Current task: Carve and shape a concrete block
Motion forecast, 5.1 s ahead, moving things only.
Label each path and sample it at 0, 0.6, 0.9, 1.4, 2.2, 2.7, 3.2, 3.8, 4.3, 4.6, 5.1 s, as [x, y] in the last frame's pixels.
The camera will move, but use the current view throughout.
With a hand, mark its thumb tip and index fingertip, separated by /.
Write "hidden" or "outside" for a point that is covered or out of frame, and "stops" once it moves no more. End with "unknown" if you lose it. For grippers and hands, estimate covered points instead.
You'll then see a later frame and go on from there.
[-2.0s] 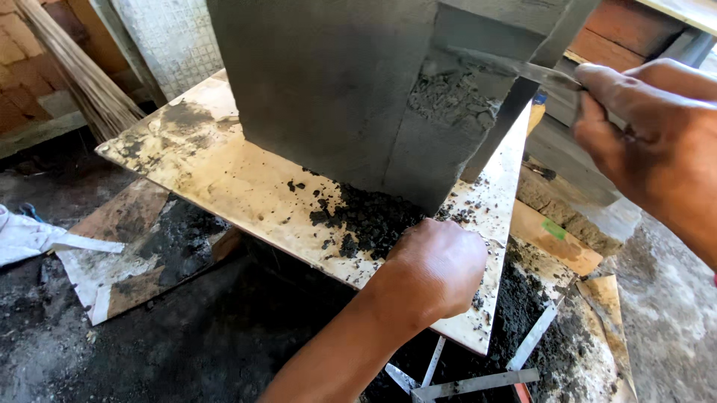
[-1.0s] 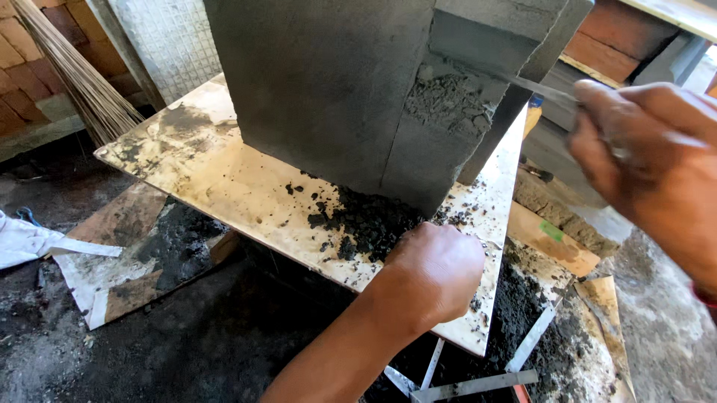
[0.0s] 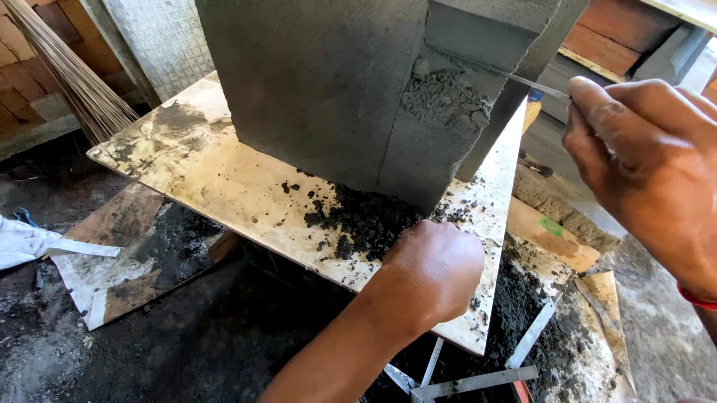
long thin metal carving knife: [540, 87] [545, 94] [545, 89] [538, 89] [546, 84] [547, 88] [535, 89] [534, 90] [532, 94] [523, 100] [526, 104]
right hand: [568, 108]/[571, 84] [577, 126]/[581, 94] [578, 113]/[579, 88] [565, 114]/[570, 89] [581, 111]/[581, 75] [577, 113]/[579, 83] [561, 109]/[561, 91] [565, 113]/[563, 94] [561, 117]/[563, 100] [555, 123]/[551, 102] [560, 129]/[555, 109]

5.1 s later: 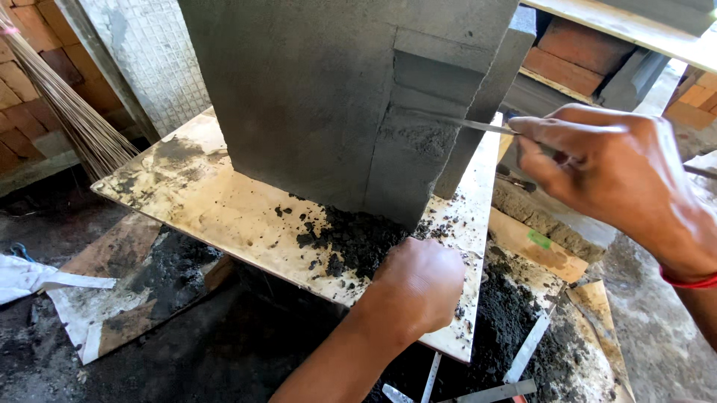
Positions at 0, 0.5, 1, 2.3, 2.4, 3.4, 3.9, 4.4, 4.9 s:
long thin metal carving knife: [488, 128] [420, 237] [354, 219] [360, 167] [361, 165] [398, 225] [503, 103] [491, 104] [485, 112]
left hand: [436, 292]/[434, 303] [417, 215]/[423, 226] [369, 174]/[313, 225] [361, 178]/[351, 182] [362, 180]/[355, 171] [334, 140]/[341, 160] [362, 162]/[353, 178] [373, 165]/[353, 198] [384, 174]/[371, 186]
right hand: [519, 148]/[514, 130] [438, 280]/[433, 247] [349, 264]/[336, 242] [348, 209]/[336, 216] [348, 210]/[339, 218] [482, 294]/[456, 274] [537, 120]/[534, 107] [527, 118]/[520, 108] [521, 131]/[513, 116]

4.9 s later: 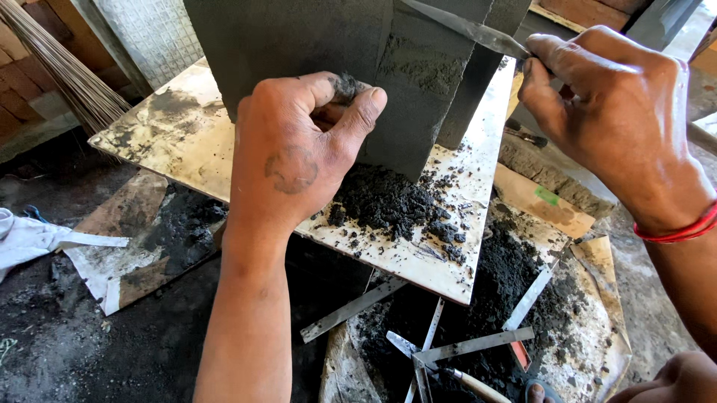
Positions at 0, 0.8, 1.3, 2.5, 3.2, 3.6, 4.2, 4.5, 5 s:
long thin metal carving knife: [495, 39] [501, 48] [523, 46] [524, 26] [525, 35] [521, 38] [510, 42] [519, 45] [515, 57]
left hand: [383, 100]/[370, 118] [390, 104]/[369, 132] [386, 105]/[343, 138] [386, 115]/[352, 77] [390, 119]/[360, 81] [389, 121]/[357, 79] [391, 120]/[366, 104] [395, 121]/[369, 96] [393, 121]/[373, 117]
right hand: [534, 59]/[526, 43] [530, 60]/[529, 45] [564, 65]/[562, 40] [564, 45]/[561, 13] [554, 50]/[551, 28] [549, 53]/[548, 32] [543, 63]/[540, 42] [554, 60]/[554, 42] [544, 72]/[547, 50]

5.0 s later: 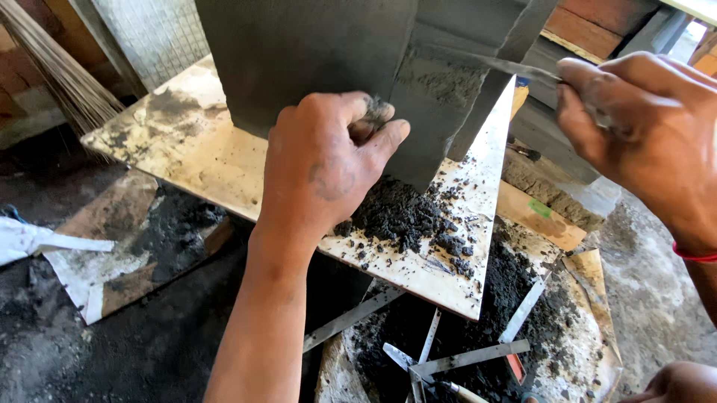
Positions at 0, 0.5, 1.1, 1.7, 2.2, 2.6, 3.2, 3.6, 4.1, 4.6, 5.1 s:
long thin metal carving knife: [527, 72] [513, 103] [509, 144] [596, 253] [611, 211] [560, 220] [472, 146] [466, 144] [463, 128] stops
left hand: [408, 132]/[385, 126] [415, 123]/[360, 156] [409, 154]/[398, 140] [515, 261]/[517, 238] [596, 213]/[556, 215] [558, 177]/[552, 205] [423, 164]/[417, 139] [427, 180]/[416, 137] [419, 176]/[404, 127] stops
right hand: [555, 88]/[560, 66] [549, 118]/[550, 100] [553, 166]/[547, 148] [643, 283]/[629, 237] [639, 246]/[632, 211] [602, 242]/[590, 212] [527, 187]/[518, 159] [504, 173]/[503, 149] [496, 151]/[493, 135] [496, 153]/[492, 138] [494, 148]/[487, 138]

